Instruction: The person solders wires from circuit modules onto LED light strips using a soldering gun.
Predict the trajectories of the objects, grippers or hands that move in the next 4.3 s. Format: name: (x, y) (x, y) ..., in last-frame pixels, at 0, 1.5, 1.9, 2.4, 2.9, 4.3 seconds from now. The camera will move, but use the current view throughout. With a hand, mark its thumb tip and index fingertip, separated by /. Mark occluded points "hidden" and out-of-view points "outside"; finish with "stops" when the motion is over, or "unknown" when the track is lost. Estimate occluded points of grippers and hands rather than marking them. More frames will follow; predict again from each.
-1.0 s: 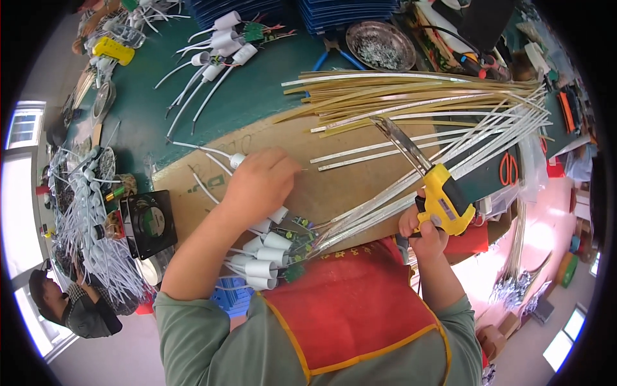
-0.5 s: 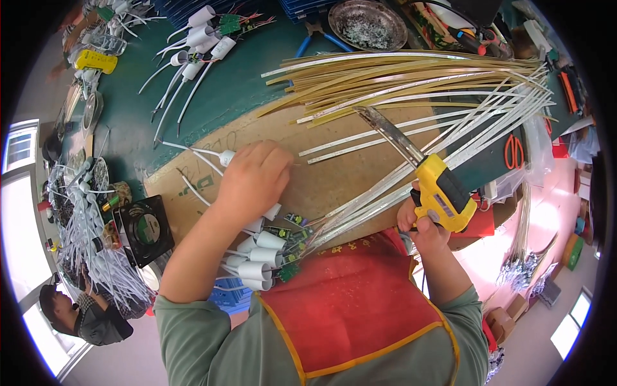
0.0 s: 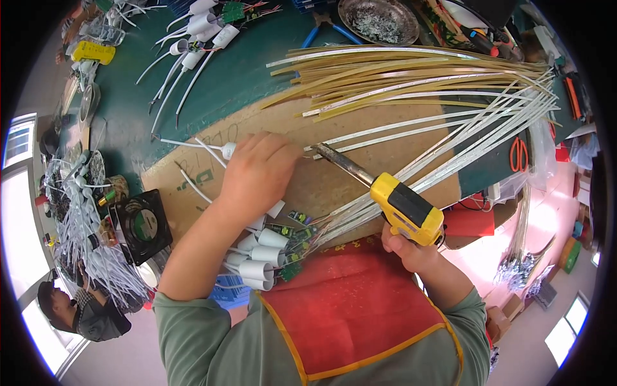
yellow and black soldering gun: (399, 203) (402, 217) (402, 216) (407, 216) (411, 215) (413, 215)
left hand: (290, 161)/(298, 153) (302, 170)/(308, 164) stops
right hand: (385, 242)/(388, 228) (394, 250)/(391, 218) (391, 249)/(391, 224) (393, 249)/(392, 231) (397, 248)/(395, 238) (399, 246)/(399, 236)

